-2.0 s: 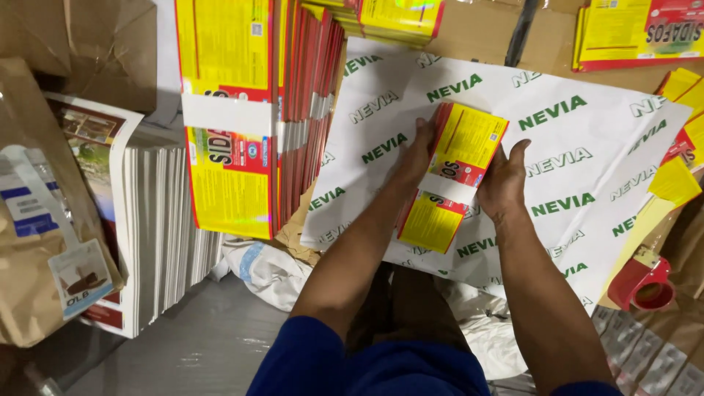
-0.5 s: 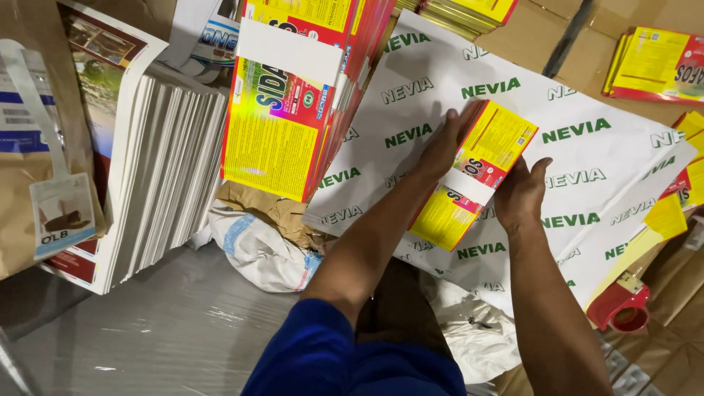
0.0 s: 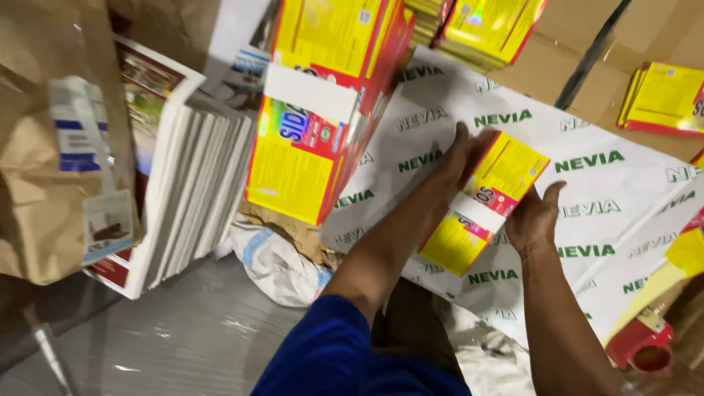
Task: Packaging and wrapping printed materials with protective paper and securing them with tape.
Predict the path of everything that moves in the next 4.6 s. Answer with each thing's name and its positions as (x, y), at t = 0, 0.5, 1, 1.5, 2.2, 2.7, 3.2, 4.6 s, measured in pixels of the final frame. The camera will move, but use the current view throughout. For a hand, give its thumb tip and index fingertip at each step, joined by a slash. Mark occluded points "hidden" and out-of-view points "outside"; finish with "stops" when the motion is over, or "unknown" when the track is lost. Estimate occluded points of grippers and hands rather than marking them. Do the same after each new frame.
banded bundle of yellow and red labels: (483, 205) (482, 185) stops
banded bundle of yellow and red labels: (311, 96) (311, 96) (311, 96) (311, 96) (311, 96) (311, 96) (333, 60) (326, 55)
left hand: (467, 128)/(497, 141) (322, 191)/(359, 191) (233, 171)/(289, 141) (240, 175)/(305, 163) (254, 146)/(291, 154) (333, 119)/(232, 87) (285, 47)/(289, 73) (294, 50)/(300, 71)
right hand: (566, 184)/(513, 171) (539, 257)/(507, 230) (564, 282)/(551, 259) (535, 353)/(543, 342) (534, 350)/(528, 341) (574, 337)/(615, 340) (357, 167)/(387, 96) (351, 153)/(374, 103)

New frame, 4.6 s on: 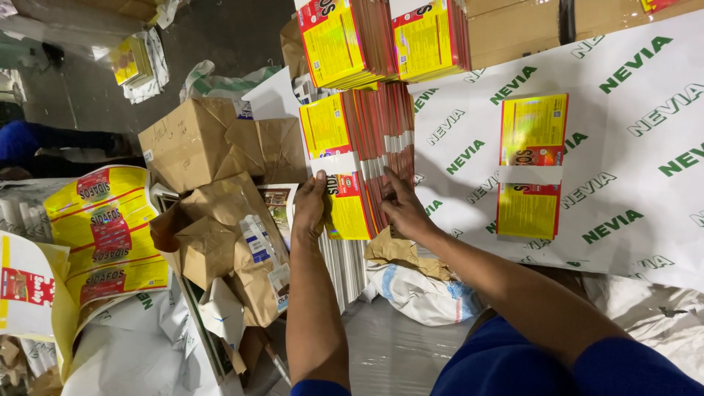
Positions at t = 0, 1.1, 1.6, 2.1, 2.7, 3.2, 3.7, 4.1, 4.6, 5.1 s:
banded bundle of yellow and red labels: (531, 168) (531, 168) (531, 168) (531, 168) (531, 168) (531, 168) (531, 168) (531, 168) (546, 165) (540, 166)
banded bundle of yellow and red labels: (334, 166) (331, 166) (334, 167) (331, 172) (345, 198) (376, 218) (579, 209) (664, 156) (634, 150) (620, 154)
left hand: (320, 173)/(332, 178) (316, 174)/(329, 175) (316, 166)/(332, 163) (313, 167)/(333, 168) (330, 190)/(346, 189) (356, 216)/(373, 214) (558, 206)/(557, 195) (655, 153)/(629, 138) (512, 158)/(500, 156) (497, 142)/(511, 148)
right hand: (384, 206)/(383, 168) (361, 218)/(362, 172) (343, 194)/(380, 159) (330, 190)/(374, 164) (349, 216)/(386, 187) (377, 231)/(402, 194) (583, 229)/(613, 188) (677, 172)/(674, 154) (646, 159)/(649, 143) (642, 150)/(657, 139)

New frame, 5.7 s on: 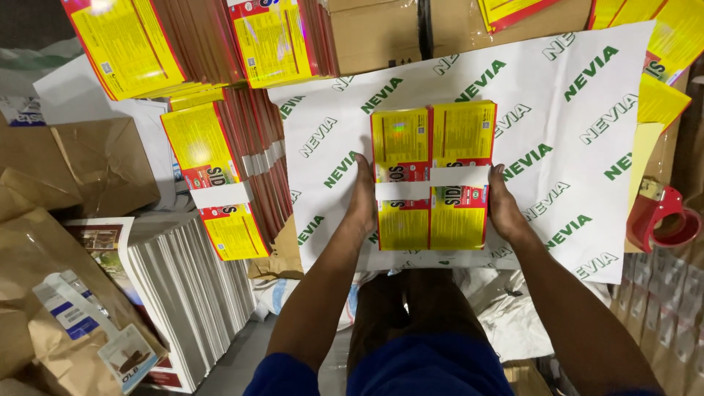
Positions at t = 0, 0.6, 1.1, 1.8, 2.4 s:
banded bundle of yellow and red labels: (403, 181) (398, 187) (406, 190) (396, 194) (393, 191)
left hand: (357, 160)/(386, 163) (459, 78)/(439, 85) (480, 84)/(445, 99) (516, 87)/(459, 114) (341, 97)/(352, 99)
right hand: (503, 168)/(485, 168) (467, 252)/(439, 234) (475, 240)/(462, 220) (489, 248)/(465, 223) (554, 220)/(532, 194)

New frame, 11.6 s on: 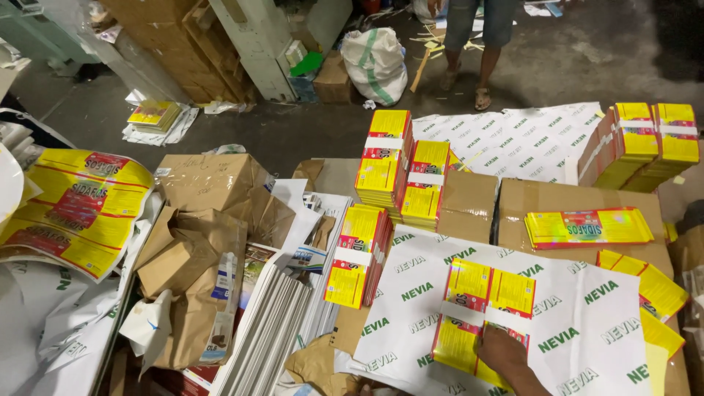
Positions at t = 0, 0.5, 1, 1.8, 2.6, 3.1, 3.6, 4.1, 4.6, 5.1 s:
banded bundle of yellow and red labels: (462, 315) (462, 315) (462, 315) (487, 305) (487, 284) stops
banded bundle of yellow and red labels: (506, 326) (506, 326) (506, 326) (532, 316) (525, 304) stops
white NEVIA wrapping paper sheet: (500, 324) (500, 324) (500, 324) (500, 324) (517, 326) (542, 338) (510, 315) (505, 315) (524, 318) (554, 339)
right hand: (479, 340)/(488, 334) (502, 369)/(508, 354) outside (528, 349)/(543, 332) (621, 379)/(673, 375) (645, 387)/(678, 386) (491, 329)/(506, 295) (492, 262)/(500, 265) (490, 244)/(497, 247) (648, 379)/outside

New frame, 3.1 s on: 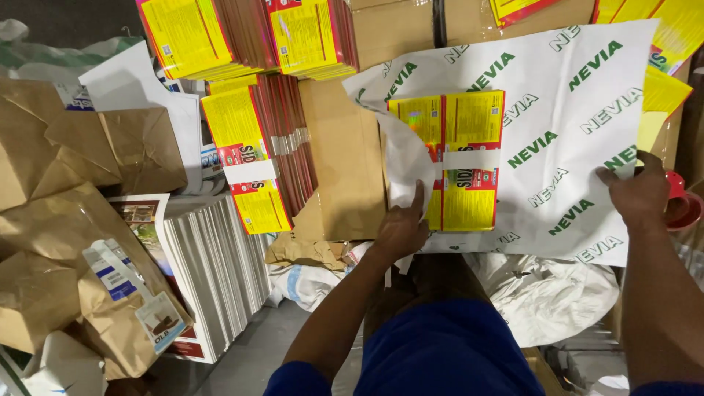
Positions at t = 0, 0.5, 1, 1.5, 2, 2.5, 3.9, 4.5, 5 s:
white NEVIA wrapping paper sheet: (489, 156) (451, 158) (445, 165) (468, 163) (504, 159) (503, 145) (446, 160) (442, 160) (450, 155)
left hand: (426, 227)/(419, 184) (416, 222)/(389, 175) (384, 200)/(356, 172) (396, 213)/(378, 181) (397, 215)/(380, 179) (431, 210)/(416, 158) (411, 221)/(400, 173) (388, 220)/(379, 174) (426, 196)/(394, 169)
right hand: (598, 172)/(632, 156) (431, 193)/(442, 142) (414, 108)/(427, 102) (406, 74)/(418, 72) (605, 171)/(677, 147) (600, 164)/(658, 137) (418, 225)/(419, 190) (413, 217)/(429, 185) (423, 219)/(429, 198)

